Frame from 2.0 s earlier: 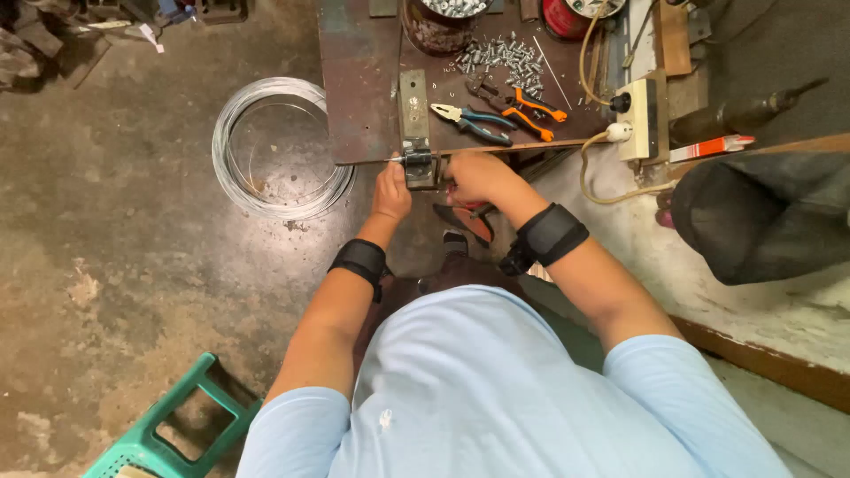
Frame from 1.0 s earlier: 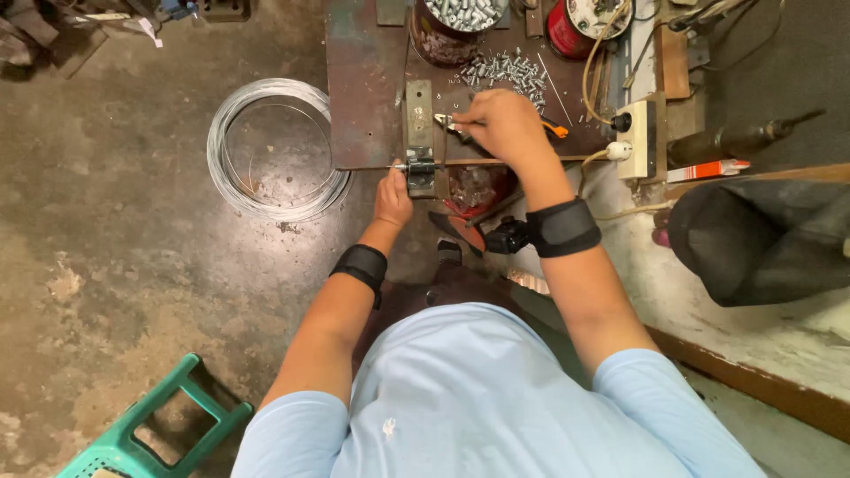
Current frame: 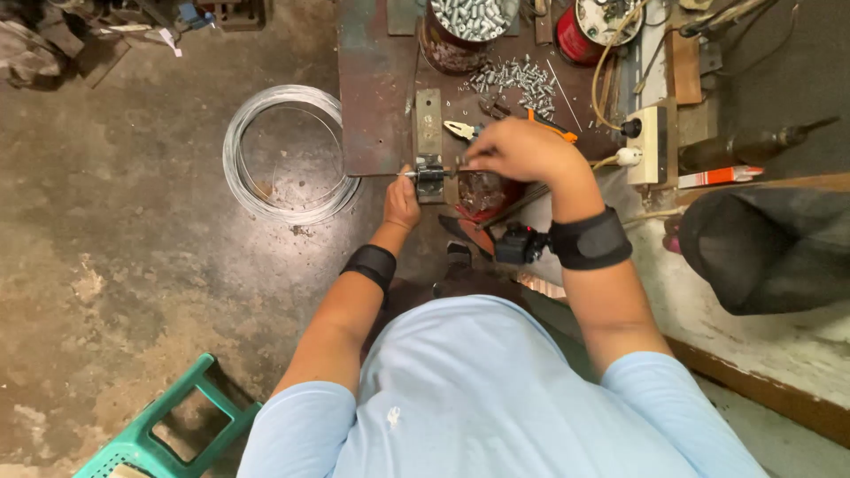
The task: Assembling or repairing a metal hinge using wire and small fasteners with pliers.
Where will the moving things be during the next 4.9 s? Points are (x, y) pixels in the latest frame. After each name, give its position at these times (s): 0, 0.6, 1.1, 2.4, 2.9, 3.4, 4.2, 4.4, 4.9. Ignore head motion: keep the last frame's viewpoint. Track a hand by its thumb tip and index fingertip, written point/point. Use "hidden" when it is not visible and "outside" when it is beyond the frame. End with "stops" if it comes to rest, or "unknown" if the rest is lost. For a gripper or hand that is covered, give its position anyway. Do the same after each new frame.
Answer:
metal winding crank rod: (454, 169) (457, 153) (458, 156) (454, 176) (455, 160) (454, 174) (457, 164) (457, 131) (453, 150)
small coiled wire spring: (410, 174) (411, 176) (410, 169) (408, 170) (412, 166) (416, 152) (422, 146) (423, 149) (411, 156)
length of thin silver wire: hidden hidden hidden (364, 214) (392, 213) (423, 213) (430, 205) (423, 207) (393, 205)
left hand: (408, 178)/(411, 169) (410, 180)/(413, 169) (408, 174)/(410, 160) (406, 174)/(407, 160) (406, 163)/(411, 173) (415, 150)/(408, 173) (420, 147)/(413, 172) (420, 150)/(415, 172) (409, 153)/(404, 176)
right hand: (474, 168)/(469, 159) (469, 154)/(466, 141) (472, 163)/(466, 150) (459, 183)/(455, 172) (464, 146)/(463, 143) (471, 195)/(467, 197) (463, 183)/(465, 179) (468, 117)/(474, 110) (460, 142)/(460, 133)

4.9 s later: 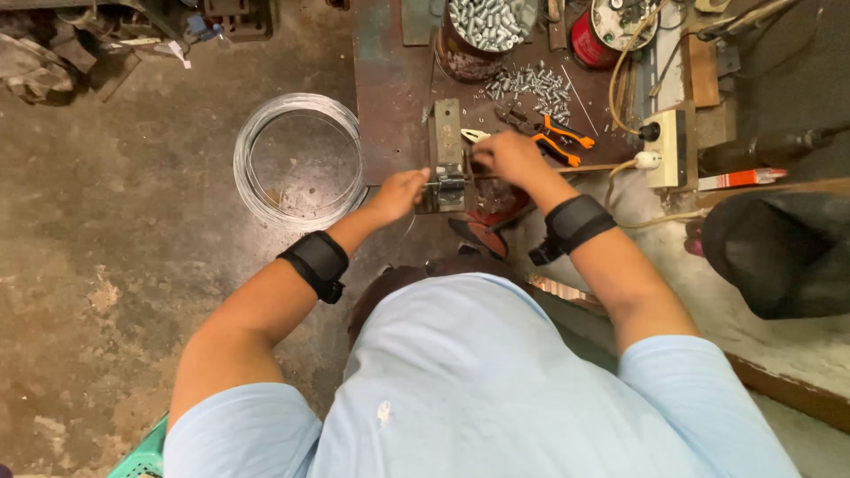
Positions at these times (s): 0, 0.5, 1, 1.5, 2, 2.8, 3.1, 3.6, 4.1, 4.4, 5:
orange-handled wire cutters: (546, 133) (546, 133) (546, 133) (543, 118) (540, 112) (563, 87) (539, 100) (536, 97) (540, 99) (544, 101) (547, 97)
metal winding crank rod: (470, 170) (473, 213) (486, 200) (477, 160) stops
small coiled wire spring: (426, 174) (371, 195) (363, 173) (386, 80) (442, 89) (456, 104) (457, 104) (459, 95) (464, 106) stops
length of thin silver wire: (410, 223) (387, 244) (214, 248) (246, 99) (338, 28) (346, 33) (337, 33) (342, 93) (356, 54) (361, 55) (360, 62)
left hand: (425, 172)/(420, 194) (389, 204)/(368, 189) (367, 184)/(386, 165) (394, 79)/(397, 74) (436, 78)/(446, 82) (453, 96)/(457, 119) (454, 98)/(454, 110) (445, 105)/(449, 97) (436, 107)/(453, 101) (440, 110)/(457, 105) (443, 112)/(456, 108)
right hand: (476, 159)/(475, 150) (494, 244)/(488, 231) (519, 219)/(520, 202) (554, 151)/(564, 126) (545, 158)/(552, 132) (558, 130)/(537, 106) (539, 142)/(524, 129) (528, 152)/(528, 139) (537, 154)/(539, 129) (542, 150)/(543, 131) (547, 145)/(545, 118)

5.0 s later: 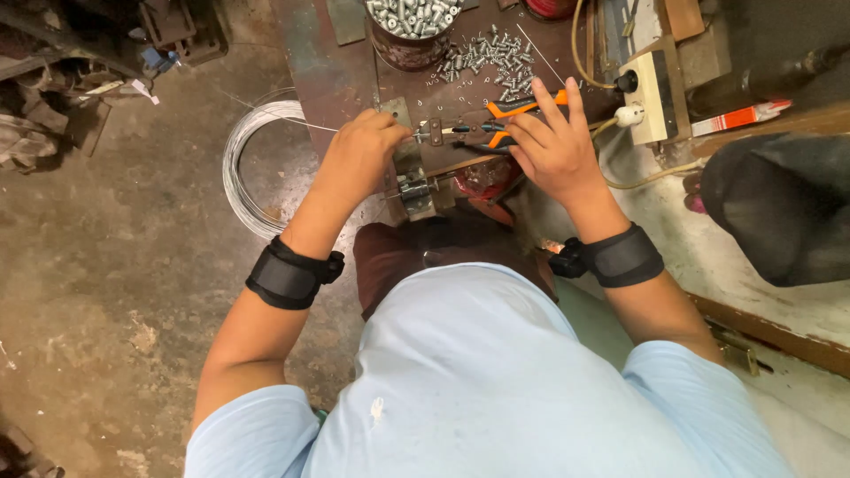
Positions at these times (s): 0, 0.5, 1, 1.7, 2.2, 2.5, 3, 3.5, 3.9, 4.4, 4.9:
orange-handled wire cutters: (489, 126) (490, 127) (490, 128) (491, 139) (481, 169) (477, 176) (489, 194) (492, 198) (491, 201) (489, 189) (486, 141)
small coiled wire spring: (420, 134) (421, 134) (425, 133) (428, 135) (424, 133) (424, 138) (423, 151) (424, 169) (425, 179) (422, 171) (414, 153)
length of thin silver wire: (292, 119) (294, 122) (297, 124) (300, 127) (302, 116) (298, 114) (300, 97) (310, 98) (313, 98) (306, 107) (288, 134)
left hand: (394, 145)/(407, 136) (399, 147)/(409, 136) (409, 144)/(413, 135) (420, 143)/(416, 136) (412, 140)/(411, 132) (411, 142)/(411, 134) (400, 158)/(416, 146) (397, 170)/(416, 162) (398, 183)/(421, 175) (391, 176)/(413, 165) (405, 157)/(404, 151)
right hand: (516, 146)/(507, 122) (517, 146)/(509, 128) (517, 145)/(508, 124) (517, 160)/(510, 133) (494, 194)/(474, 176) (493, 202)/(476, 184) (503, 213)/(484, 200) (518, 219)/(508, 210) (521, 222)/(518, 214) (508, 216)/(492, 203) (512, 159)/(488, 114)

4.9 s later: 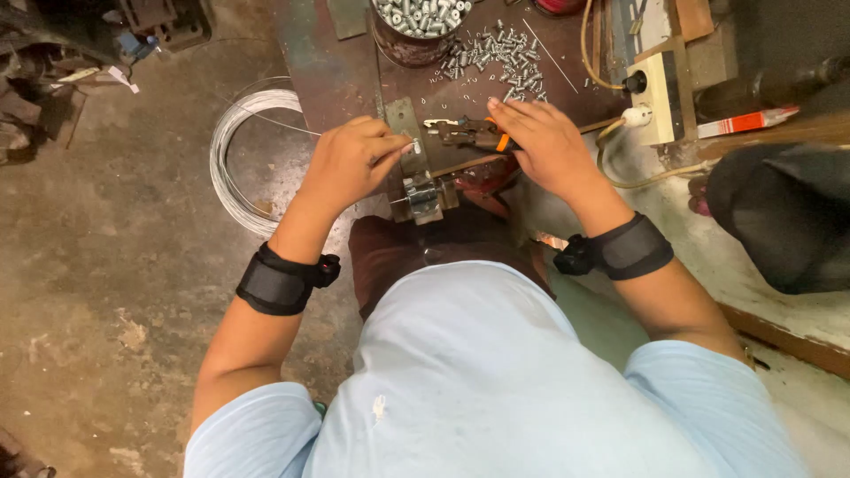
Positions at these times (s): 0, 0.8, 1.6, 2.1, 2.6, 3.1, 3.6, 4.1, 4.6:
orange-handled wire cutters: (489, 134) (487, 116) (489, 103) (489, 99) (492, 116) (479, 125) (470, 108) stops
small coiled wire spring: (416, 146) (418, 145) (426, 133) (430, 118) (412, 97) (398, 93) (399, 96) (407, 93) (395, 111)
length of thin silver wire: (286, 125) (275, 128) (282, 142) (289, 139) (388, 191) (389, 171) (396, 173) (393, 178) (385, 176)
left hand: (407, 150)/(405, 143) (407, 150)/(406, 142) (416, 136)/(413, 130) (422, 124)/(417, 118) (405, 103)/(417, 91) (402, 106)/(399, 88) (403, 116)/(397, 85) (402, 112)/(405, 97) (394, 114)/(389, 103)
right hand: (514, 153)/(491, 106) (513, 102)/(500, 79) (512, 88)/(499, 62) (508, 100)/(487, 70) (498, 135)/(492, 126) (488, 149)/(469, 142) (502, 122)/(471, 86) (510, 115)/(480, 81) (504, 131)/(481, 93)

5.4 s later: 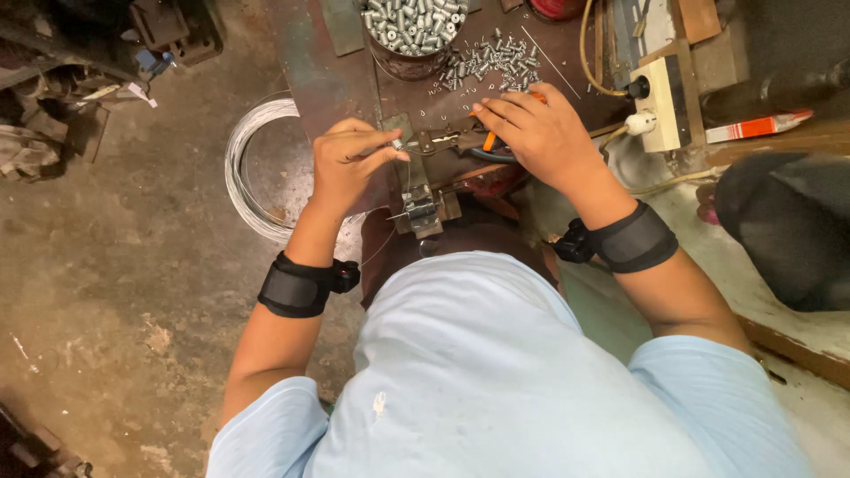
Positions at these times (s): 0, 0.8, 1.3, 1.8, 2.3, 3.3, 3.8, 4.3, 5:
orange-handled wire cutters: (478, 131) (476, 129) (479, 131) (480, 135) (491, 141) (492, 150) (494, 151) (509, 133) (501, 129)
small coiled wire spring: (397, 142) (396, 145) (400, 147) (405, 146) (418, 144) (435, 131) (449, 114) (469, 96) (444, 109)
length of thin silver wire: (397, 219) (404, 222) (409, 220) (411, 219) (413, 211) (415, 183) (348, 200) (305, 173) (264, 142)
left hand: (399, 148)/(398, 131) (400, 153)/(395, 134) (408, 155)/(400, 134) (411, 156)/(403, 133) (419, 155)/(422, 128) (435, 143)/(433, 123) (444, 134)/(439, 136) (404, 136)/(396, 133) (389, 138)/(379, 139)
right hand: (499, 124)/(476, 104) (506, 124)/(478, 105) (513, 139)/(475, 108) (518, 138)/(477, 111) (512, 154)/(485, 128) (495, 170)/(498, 150) (483, 171)/(496, 155) (504, 149)/(523, 143) (513, 151)/(521, 129)

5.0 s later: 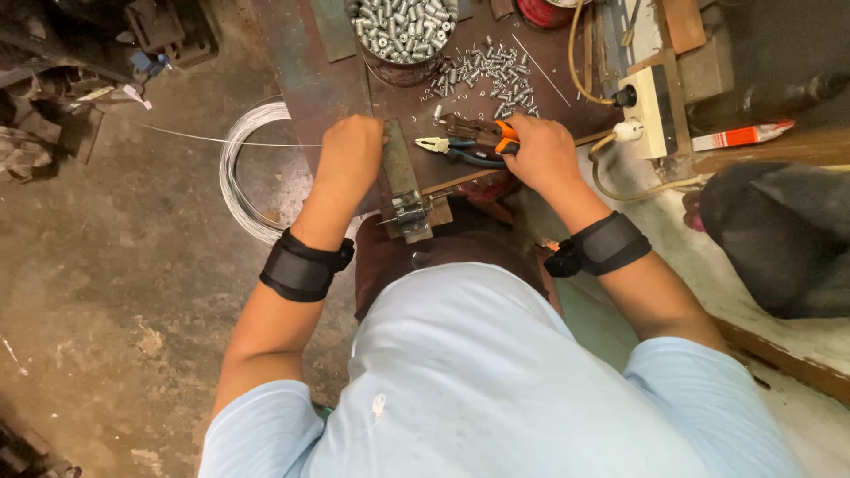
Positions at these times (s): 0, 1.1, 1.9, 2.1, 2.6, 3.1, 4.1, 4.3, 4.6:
orange-handled wire cutters: (494, 133) (480, 119) (482, 120) (486, 122) (492, 124) (491, 118) (441, 82) (438, 83) (442, 89)
small coiled wire spring: (438, 113) (393, 144) (337, 154) (322, 150) (308, 135) (307, 89) (340, 86) (339, 91) (339, 94)
length of thin silver wire: (259, 143) (271, 160) (259, 159) (248, 153) (243, 154) (240, 162) (228, 165) (222, 170) (222, 171)
left hand: (383, 141)/(373, 141) (393, 147)/(389, 134) (326, 158)/(332, 141) (307, 151)/(319, 143) (289, 131)/(304, 123) (294, 92)/(308, 74) (342, 99)/(331, 74) (347, 108)/(328, 82) (346, 108)/(325, 85)
right hand: (506, 155)/(514, 133) (476, 146)/(488, 104) (478, 174)/(482, 152) (492, 135)/(497, 113) (518, 138)/(502, 117) (513, 142)/(502, 119) (479, 105)/(467, 81) (485, 103)/(479, 88) (491, 105)/(478, 91)

